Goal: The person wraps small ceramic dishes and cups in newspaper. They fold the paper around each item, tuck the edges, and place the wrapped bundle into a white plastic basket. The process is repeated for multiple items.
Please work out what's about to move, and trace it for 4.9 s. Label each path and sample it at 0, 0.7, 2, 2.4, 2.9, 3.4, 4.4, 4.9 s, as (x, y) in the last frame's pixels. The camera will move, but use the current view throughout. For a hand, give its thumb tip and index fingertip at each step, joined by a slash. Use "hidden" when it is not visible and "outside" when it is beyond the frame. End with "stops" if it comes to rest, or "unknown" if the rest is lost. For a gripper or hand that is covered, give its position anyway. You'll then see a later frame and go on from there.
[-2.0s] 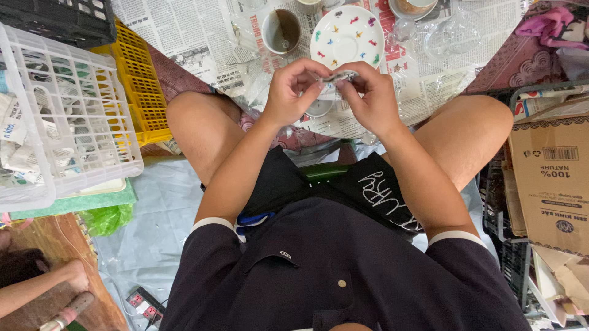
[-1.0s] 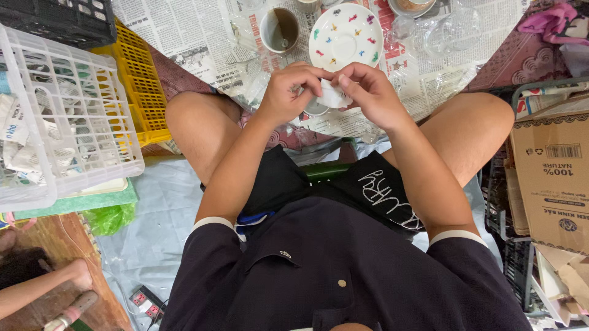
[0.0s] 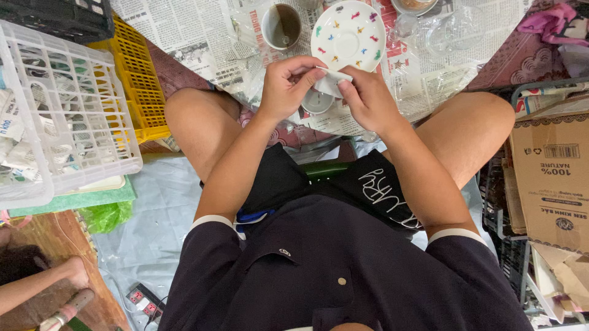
newspaper sheet with blue panel and photo: hidden hidden outside outside outside outside (276, 179) (285, 114)
left hand: (321, 71)/(323, 67) (326, 84)/(329, 80) (18, 124)/outside (193, 3)/outside outside outside (326, 132)/(335, 128) (302, 74)/(302, 20)
right hand: (341, 83)/(336, 84) (336, 85)/(339, 92) (232, 201)/(209, 181) (250, 149)/(234, 129) (266, 99)/(253, 90) (251, 120)/(241, 101) (320, 166)/(302, 135) (328, 98)/(328, 93)

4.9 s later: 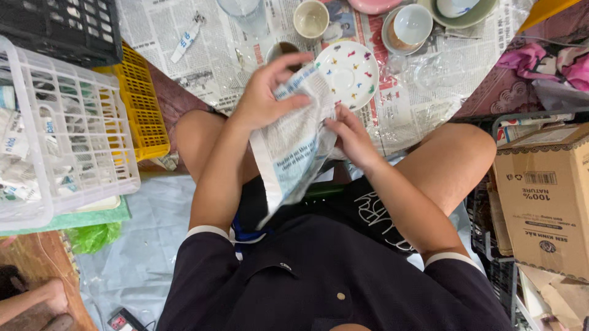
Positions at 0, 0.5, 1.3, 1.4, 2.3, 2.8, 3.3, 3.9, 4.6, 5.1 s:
newspaper sheet with blue panel and photo: (293, 138) (319, 108) (323, 92) (323, 94) (324, 115) (330, 117) (317, 147) (342, 125) (335, 135) (325, 130)
left hand: (309, 104)/(310, 58) (289, 96)/(268, 47) (288, 84)/(290, 77) (288, 83)/(289, 74) (292, 95)/(296, 95) (293, 112)/(304, 107) (318, 133)/(316, 121) (320, 120)/(298, 122) (339, 130)/(326, 120) (318, 104)/(311, 106)
right hand: (329, 123)/(328, 118) (366, 90)/(370, 74) (369, 91)/(371, 80) (367, 94)/(368, 82) (384, 97)/(377, 95) (364, 99)/(369, 81) (344, 117)/(354, 84) (392, 82)/(383, 84) (355, 102)/(348, 102) (362, 95)/(362, 99)

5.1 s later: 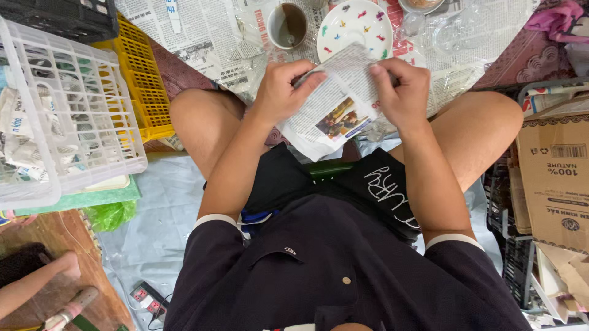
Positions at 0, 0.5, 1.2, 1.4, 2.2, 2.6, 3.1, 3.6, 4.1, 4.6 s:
newspaper sheet with blue panel and photo: (331, 106) (327, 120) (327, 124) (330, 123) (347, 87) (331, 81) (332, 81) (347, 89) (336, 72) (333, 103)
left hand: (324, 76)/(317, 79) (334, 92)/(333, 89) (336, 93)/(333, 88) (335, 92)/(332, 87) (327, 85)/(329, 78) (315, 72)/(317, 58) (317, 95)/(318, 70) (326, 96)/(327, 84) (316, 70)/(317, 57) (319, 96)/(320, 77)
right hand: (373, 66)/(374, 71) (360, 73)/(355, 70) (349, 84)/(348, 81) (364, 74)/(362, 74) (366, 74)/(383, 41) (360, 91)/(354, 72) (368, 79)/(363, 52) (382, 66)/(400, 34) (357, 78)/(359, 53) (354, 93)/(351, 75)

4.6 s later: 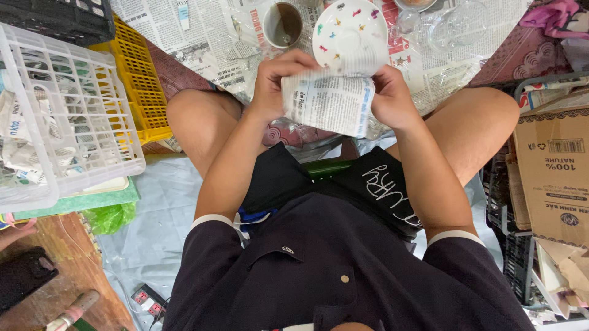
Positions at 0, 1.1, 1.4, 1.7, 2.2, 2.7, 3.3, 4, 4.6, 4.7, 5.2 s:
newspaper sheet with blue panel and photo: (329, 101) (335, 81) (336, 83) (336, 92) (335, 94) (330, 100) (323, 117) (345, 98) (338, 111) (336, 115) (337, 72)
left hand: (315, 94)/(316, 76) (308, 66)/(309, 51) (304, 68)/(308, 54) (292, 75)/(307, 78) (286, 83)/(303, 86) (293, 101)/(296, 101) (329, 93)/(321, 92) (325, 82)/(300, 88) (319, 105)/(317, 96) (326, 117)/(327, 105) (322, 80)/(326, 71)
right hand: (351, 91)/(347, 73) (369, 66)/(374, 55) (369, 67)/(372, 55) (372, 68)/(371, 66) (378, 69)/(367, 72) (351, 84)/(360, 75) (342, 90)/(342, 68) (380, 55)/(372, 58) (362, 75)/(355, 66) (352, 84)/(357, 56) (353, 76)/(357, 66)

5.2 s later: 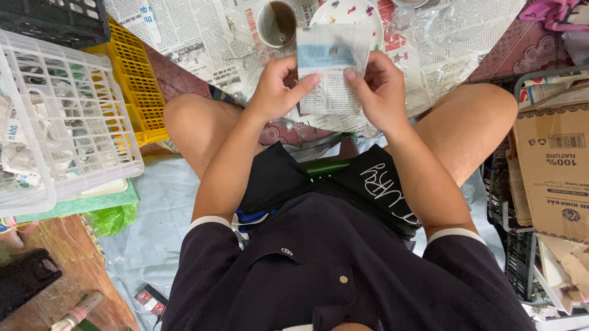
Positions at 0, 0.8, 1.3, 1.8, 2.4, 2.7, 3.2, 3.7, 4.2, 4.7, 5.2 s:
newspaper sheet with blue panel and photo: (331, 71) (336, 86) (332, 82) (324, 87) (336, 91) (339, 92) (337, 89) (329, 88) (327, 77) (318, 87) (298, 120)
left hand: (316, 80)/(320, 70) (308, 78)/(316, 68) (296, 73)/(308, 79) (315, 74)/(315, 67) (321, 83)/(322, 74) (322, 88)/(327, 66) (326, 87)/(326, 83) (307, 81)/(313, 85) (316, 72)/(318, 63) (307, 79)/(308, 74) (171, 12)/outside
right hand: (348, 74)/(351, 64) (355, 74)/(355, 66) (366, 80)/(348, 78) (339, 83)/(350, 73) (357, 61)/(349, 63) (363, 58)/(355, 61) (344, 80)/(351, 50) (346, 92)/(333, 89) (336, 80)/(338, 66) (338, 80)/(332, 76) (317, 108)/(311, 104)

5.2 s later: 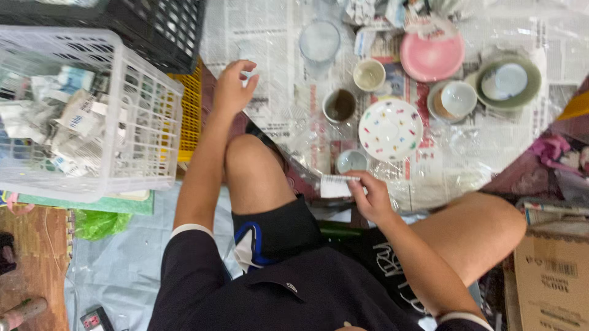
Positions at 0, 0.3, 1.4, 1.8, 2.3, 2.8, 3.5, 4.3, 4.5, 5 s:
newspaper sheet with blue panel and photo: (337, 187) (335, 185) (358, 154) (356, 150) (351, 146) (284, 153) (90, 137) stops
left hand: (258, 76)/(254, 64) (246, 70)/(236, 68) (362, 171)/(363, 157) (360, 162)/(362, 152) (359, 160)/(362, 147) (283, 174)/(280, 165) (195, 175)/(155, 154) (380, 128)/(389, 112) (392, 132)/(407, 119) (397, 131)/(415, 116)
right hand: (352, 181)/(347, 175) (347, 178)/(340, 173) (378, 161)/(377, 153) (370, 164)/(407, 133) (366, 160)/(391, 135) (320, 198)/(336, 161) (289, 218)/(291, 189) (414, 95)/(414, 76) (401, 65)/(406, 46) (434, 8)/outside

